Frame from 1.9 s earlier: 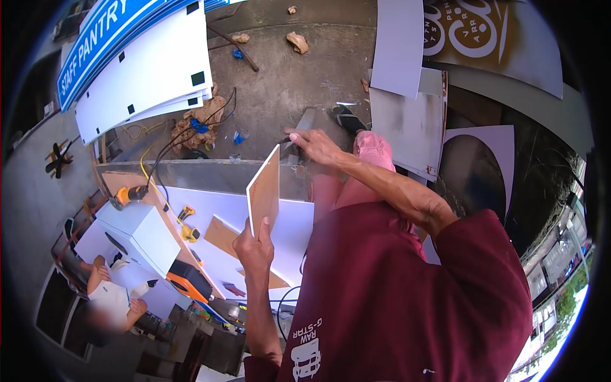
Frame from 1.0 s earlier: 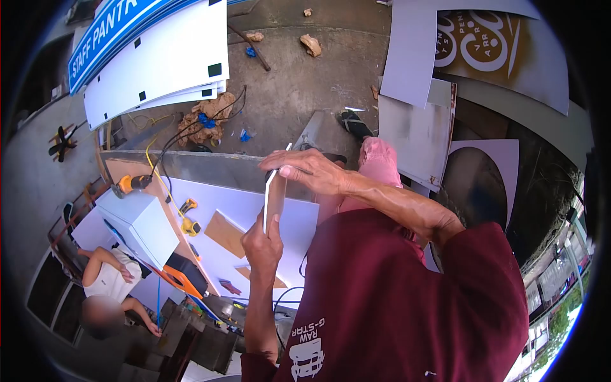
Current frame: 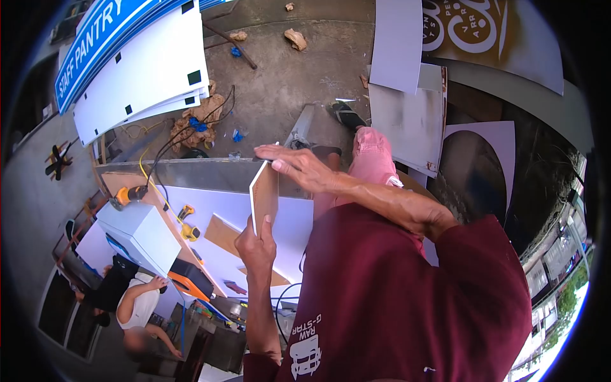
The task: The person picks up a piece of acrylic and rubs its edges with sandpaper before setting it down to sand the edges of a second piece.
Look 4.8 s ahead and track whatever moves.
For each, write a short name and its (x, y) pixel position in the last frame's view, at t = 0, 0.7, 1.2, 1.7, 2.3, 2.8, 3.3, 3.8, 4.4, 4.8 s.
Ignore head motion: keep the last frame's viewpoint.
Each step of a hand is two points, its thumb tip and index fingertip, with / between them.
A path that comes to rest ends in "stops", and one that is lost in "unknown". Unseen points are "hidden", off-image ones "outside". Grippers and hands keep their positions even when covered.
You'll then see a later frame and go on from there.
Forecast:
brown paper-backed acrylic square: (264, 194) (260, 193) (259, 195) (261, 191) (261, 192) (261, 202) (260, 195) (244, 200) (250, 194) (251, 204)
dark gray sandpaper: (270, 160) (278, 149) (265, 166) (286, 139) (262, 160) (253, 182) (273, 157) (274, 152) (261, 149) (237, 188)
left hand: (266, 223)/(261, 218) (260, 218)/(254, 213) (261, 219)/(254, 216) (260, 217)/(254, 213) (261, 217)/(256, 213) (263, 217)/(258, 213) (259, 216)/(254, 212) (257, 232)/(245, 220) (249, 215)/(246, 213) (252, 214)/(246, 211)
right hand: (275, 163)/(261, 152) (276, 155)/(268, 141) (271, 171)/(256, 158) (289, 136)/(285, 134) (269, 164)/(258, 154) (260, 187)/(245, 173) (263, 166)/(259, 159) (260, 162)/(260, 158) (264, 153)/(255, 141) (247, 190)/(232, 173)

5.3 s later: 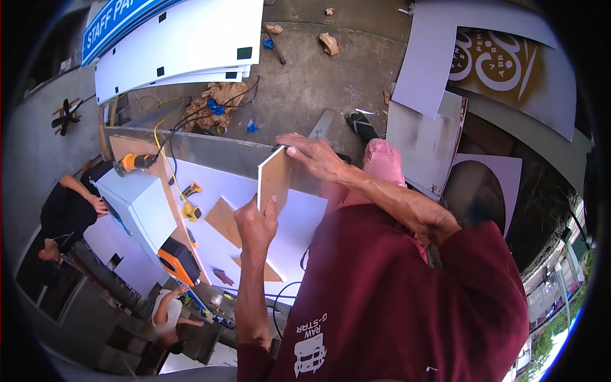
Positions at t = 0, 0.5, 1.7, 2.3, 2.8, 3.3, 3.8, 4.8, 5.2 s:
brown paper-backed acrylic square: (275, 180) (277, 192) (277, 180) (276, 180) (275, 180) (273, 180) (272, 186) (274, 194) (277, 190)
dark gray sandpaper: (284, 147) (265, 178) (287, 145) (308, 123) (291, 146) (285, 147) (272, 162) (260, 173) (264, 172)
right hand: (288, 151)/(279, 141) (276, 181)/(257, 168) (290, 149)/(281, 138) (310, 125)/(301, 115) (289, 151)/(282, 135) (286, 151)/(276, 140) (272, 170)/(260, 154) (274, 181)/(252, 161) (277, 182)/(258, 163)

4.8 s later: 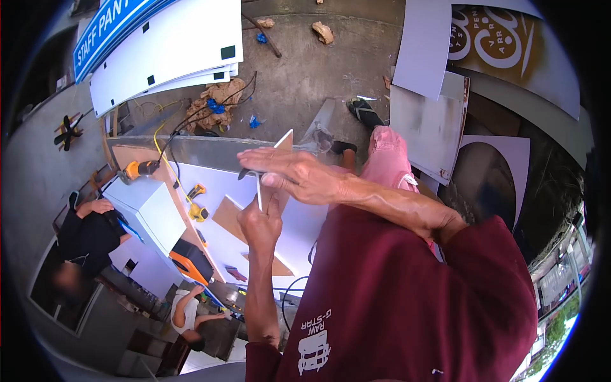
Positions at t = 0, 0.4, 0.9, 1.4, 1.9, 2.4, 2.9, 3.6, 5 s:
brown paper-backed acrylic square: (273, 191) (275, 187) (274, 176) (270, 182) (271, 177) (271, 179) (272, 180) (274, 181) (257, 176)
dark gray sandpaper: (252, 173) (256, 171) (286, 138) (271, 155) (289, 132) (279, 145) (273, 149) (249, 173) (294, 110)
left hand: (274, 198)/(270, 199) (275, 190)/(271, 189) (275, 196)/(270, 194) (273, 195)/(265, 192) (270, 195)/(263, 194) (272, 195)/(265, 194) (273, 195)/(267, 195) (274, 198)/(270, 198) (248, 186)/(244, 181)
right hand: (265, 181)/(244, 161) (270, 181)/(250, 162) (288, 138)/(279, 132) (278, 155)/(265, 141) (288, 136)/(281, 131) (283, 149)/(271, 137) (273, 156)/(265, 144) (260, 190)/(242, 166) (302, 109)/(299, 104)

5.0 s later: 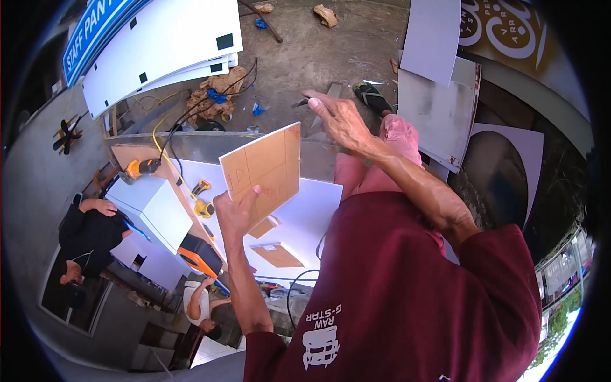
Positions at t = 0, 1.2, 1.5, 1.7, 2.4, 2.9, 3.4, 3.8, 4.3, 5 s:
brown paper-backed acrylic square: (264, 175) (259, 187) (259, 212) (257, 215) (274, 179) (271, 180) (262, 178) (268, 191) (242, 215) (242, 215)
dark gray sandpaper: (303, 102) (287, 167) (292, 195) (290, 192) (275, 165) (275, 161) (325, 121) (411, 92) (393, 108) (374, 135)
brown paper-backed acrylic square with label: (277, 255) (277, 255) (277, 255) (277, 255) (277, 255) (277, 255) (277, 255) (277, 255) (277, 255) (265, 281)
left hand: (256, 187)/(251, 181) (253, 216)/(241, 189) (239, 242)/(201, 221) (259, 229)/(213, 209) (273, 197)/(266, 197) (270, 194)/(263, 193) (255, 196)/(249, 192) (258, 223)/(254, 212) (258, 257)/(258, 256) (283, 255)/(288, 267)
right hand: (312, 101)/(307, 94) (265, 191)/(261, 171) (276, 215)/(262, 200) (276, 213)/(262, 200) (278, 176)/(263, 153) (280, 168)/(263, 149) (314, 112)/(314, 110) (412, 77)/(405, 79) (389, 91)/(386, 93) (368, 120)/(360, 118)

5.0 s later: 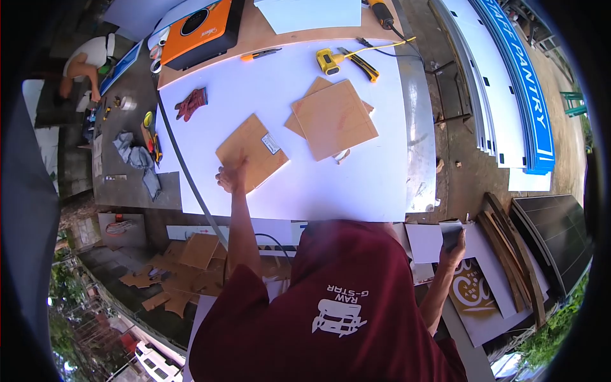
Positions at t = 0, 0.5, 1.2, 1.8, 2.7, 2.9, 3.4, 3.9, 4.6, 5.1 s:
dark gray sandpaper: (451, 235) (424, 210) (460, 222) (468, 190) (482, 193) (459, 186) (479, 201) (472, 193) (472, 198) (462, 193)
brown paper-backed acrylic square with label: (252, 153) (251, 152) (447, 180) (455, 191) (456, 193) (459, 192) (465, 197) stops
left hand: (248, 161)/(224, 170) (227, 160)/(220, 161) (434, 180)/(437, 170) (443, 190)/(444, 180) (441, 190)/(441, 183) (444, 189)/(443, 182) (452, 194)/(451, 190) stops
right hand: (464, 231)/(458, 225) (441, 203)/(430, 195) (478, 224)/(468, 214) (472, 203)/(465, 185) (484, 208)/(478, 187) (465, 196)/(454, 182) (483, 210)/(479, 190) (475, 203)/(470, 187) (474, 206)/(470, 190) (465, 198)/(460, 185)

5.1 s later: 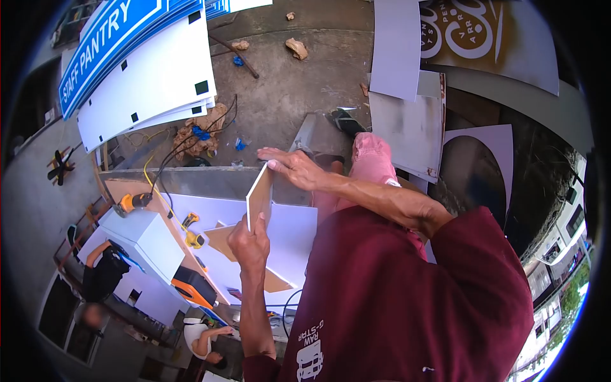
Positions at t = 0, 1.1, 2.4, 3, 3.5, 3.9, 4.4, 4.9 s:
dark gray sandpaper: (267, 161) (261, 167) (260, 170) (256, 175) (256, 187) (254, 191) (270, 157) (236, 202)
right hand: (270, 165)/(259, 155) (269, 165)/(260, 159) (268, 174)/(257, 162) (261, 183)/(247, 167) (265, 192)/(247, 179) (264, 195)/(243, 182) (270, 162)/(260, 153) (254, 199)/(236, 181)

